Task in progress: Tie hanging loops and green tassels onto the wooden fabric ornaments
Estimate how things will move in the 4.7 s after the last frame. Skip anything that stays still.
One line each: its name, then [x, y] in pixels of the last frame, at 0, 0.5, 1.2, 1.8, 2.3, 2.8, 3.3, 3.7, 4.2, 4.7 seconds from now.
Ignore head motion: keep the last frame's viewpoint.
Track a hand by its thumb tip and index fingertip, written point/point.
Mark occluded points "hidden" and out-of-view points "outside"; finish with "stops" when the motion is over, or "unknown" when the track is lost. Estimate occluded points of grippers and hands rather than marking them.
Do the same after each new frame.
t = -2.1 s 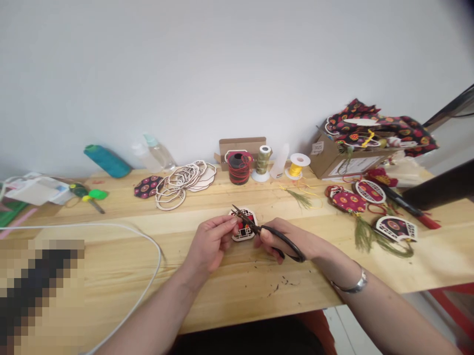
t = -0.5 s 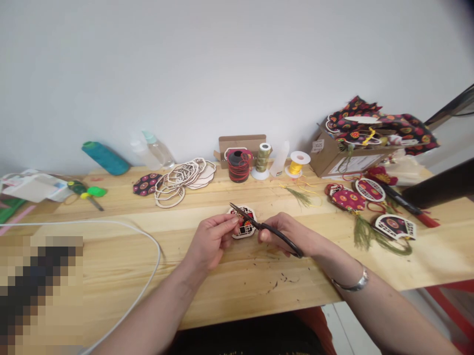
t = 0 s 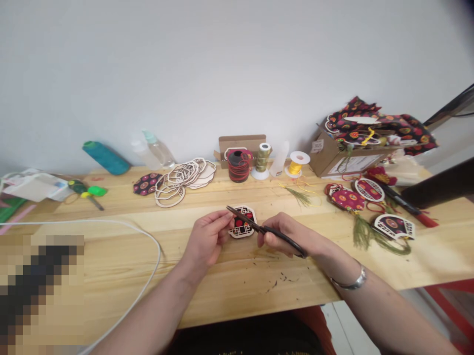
black-handled scissors: [267, 230] [270, 280] [312, 240] [319, 233] stops
octagonal wooden fabric ornament: [242, 222] [242, 222] [242, 222] [242, 222] [242, 222] [242, 222] [242, 222] [230, 220] [224, 218] [217, 213]
thin golden thread: hidden hidden hidden [291, 186] [294, 189] [273, 224] [259, 227] [244, 225] hidden hidden
left hand: [236, 215]/[236, 216] [235, 213]/[235, 213] [233, 212]/[234, 212] [233, 211]/[234, 211] [232, 211]/[233, 212] [231, 211]/[233, 211] [230, 210]/[231, 211] [225, 208]/[227, 208] [217, 204]/[219, 203] [211, 202]/[214, 200]
right hand: [262, 239]/[260, 247] [294, 327]/[273, 291] [316, 245]/[320, 247] [305, 206]/[307, 208] [301, 189]/[303, 192] [276, 224]/[276, 229] [264, 224]/[261, 234] [250, 226]/[244, 235] [241, 228]/[240, 233] [230, 226]/[231, 227]

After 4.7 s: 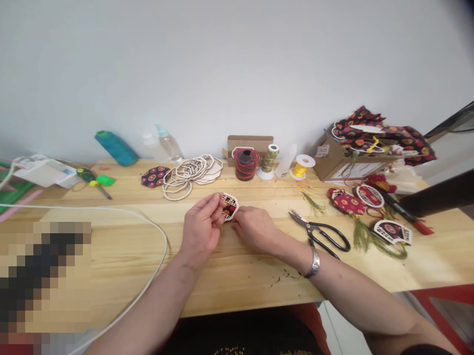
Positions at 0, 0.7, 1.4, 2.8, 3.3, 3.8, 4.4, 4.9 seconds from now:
olive green cord: hidden [246, 206] [241, 202] [250, 208] [251, 208] [254, 211] [261, 209] [256, 211]
thin golden thread: hidden [248, 216] [245, 218] [255, 206] [255, 202] [258, 207] hidden hidden
left hand: [223, 196]/[224, 195] [248, 203]/[247, 206] [243, 201]/[244, 202] [253, 207]/[253, 212] [253, 208]/[254, 211] [256, 212]/[258, 215] [257, 215]/[264, 215] [256, 210]/[262, 223]
right hand: [237, 222]/[237, 223] [252, 218]/[251, 224] [251, 221]/[251, 228] [256, 205]/[256, 211] [257, 200]/[252, 202] [254, 207]/[257, 210] [274, 189]/[275, 198] [264, 205]/[265, 211]

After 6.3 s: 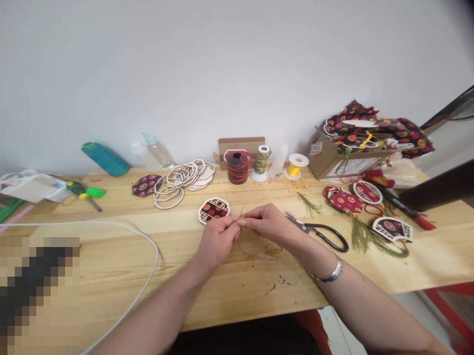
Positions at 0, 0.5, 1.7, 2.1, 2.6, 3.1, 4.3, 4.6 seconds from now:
olive green cord: [240, 221] [241, 224] [234, 225] [230, 224] [231, 225] [230, 224] [231, 228] [231, 228]
thin golden thread: hidden hidden [244, 207] [246, 190] [253, 172] [267, 148] [269, 216] [267, 216]
left hand: [243, 220]/[237, 237] [243, 221]/[237, 238] [241, 213]/[245, 217] [237, 211]/[241, 213] [238, 212]/[242, 215] stops
right hand: [237, 222]/[238, 231] [238, 218]/[235, 217] [247, 199]/[252, 204] [252, 167]/[256, 171] [271, 118]/[272, 118] [305, 26]/[295, 50] unknown

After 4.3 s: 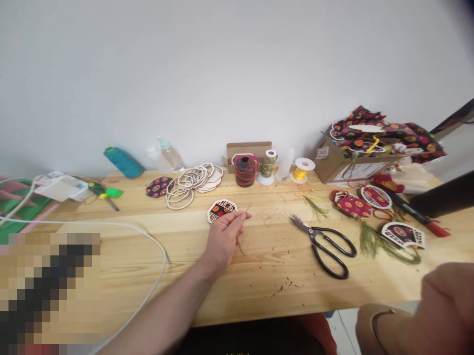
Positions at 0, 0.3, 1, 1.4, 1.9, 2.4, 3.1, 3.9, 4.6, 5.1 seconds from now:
black-handled scissors: [321, 244] [321, 244] [321, 244] [322, 243] [323, 244] [323, 224] [291, 250] [289, 247] [320, 285] [339, 245]
olive green cord: [241, 229] [241, 229] [241, 230] [240, 231] [240, 229] [242, 229] [253, 221] [253, 222] [243, 212] [245, 214]
left hand: [247, 214]/[250, 216] [249, 215]/[250, 217] [248, 215]/[250, 217] [248, 214]/[251, 218] [249, 214]/[252, 216] [250, 215]/[253, 216] [254, 221]/[259, 221] [256, 221]/[260, 223] [246, 211]/[246, 211] [247, 212]/[249, 214]

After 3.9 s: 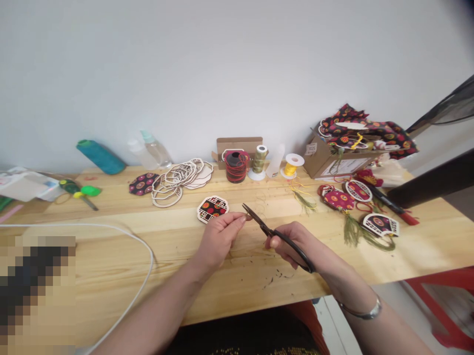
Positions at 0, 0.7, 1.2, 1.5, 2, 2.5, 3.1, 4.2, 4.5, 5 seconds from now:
black-handled scissors: [278, 240] [307, 274] [325, 236] [327, 231] stops
olive green cord: [244, 217] [233, 208] [235, 209] [235, 210] [238, 211] [241, 214] [228, 207] [243, 215] stops
thin golden thread: [263, 212] [261, 218] [261, 218] [261, 218] [253, 227] [245, 214] [246, 209] [246, 214] [246, 214] [246, 203]
left hand: [246, 217]/[251, 218] [236, 207]/[237, 207] [237, 208]/[239, 209] [238, 207]/[239, 209] [240, 209]/[242, 211] [243, 210]/[245, 216] [230, 204]/[233, 206] [247, 213]/[245, 223] stops
right hand: [266, 237]/[277, 255] [299, 283]/[311, 280] [325, 232]/[331, 237] [268, 240]/[268, 243] [256, 230]/[254, 238] [250, 209]/[250, 214] [251, 213]/[252, 216] [249, 212]/[253, 218] [248, 212]/[253, 217] [255, 200]/[246, 201]

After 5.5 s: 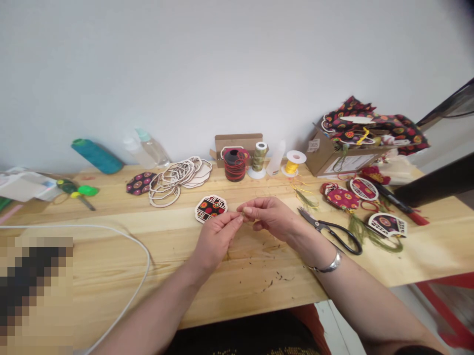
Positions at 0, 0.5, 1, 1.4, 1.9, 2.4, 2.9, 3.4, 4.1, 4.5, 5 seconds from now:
olive green cord: [241, 216] [235, 210] [239, 213] [239, 214] [241, 215] [243, 217] [244, 213] [248, 212] [256, 203] [248, 218] [240, 231]
left hand: [243, 216]/[249, 219] [238, 210]/[240, 213] [242, 212]/[244, 217] [243, 213]/[245, 216] [241, 213]/[245, 218] [244, 216]/[249, 221] [243, 215]/[249, 222] [247, 218]/[251, 224] [241, 216]/[240, 204] [247, 216]/[254, 227] [244, 218]/[245, 222]
right hand: [243, 211]/[240, 212] [243, 214]/[245, 214] [241, 209]/[241, 207] [241, 211]/[240, 207] [244, 207]/[239, 206] [243, 213]/[245, 216] [245, 209]/[250, 213] [252, 198]/[258, 206] [279, 177]/[278, 188] [253, 202]/[256, 209] [242, 238]/[243, 246]

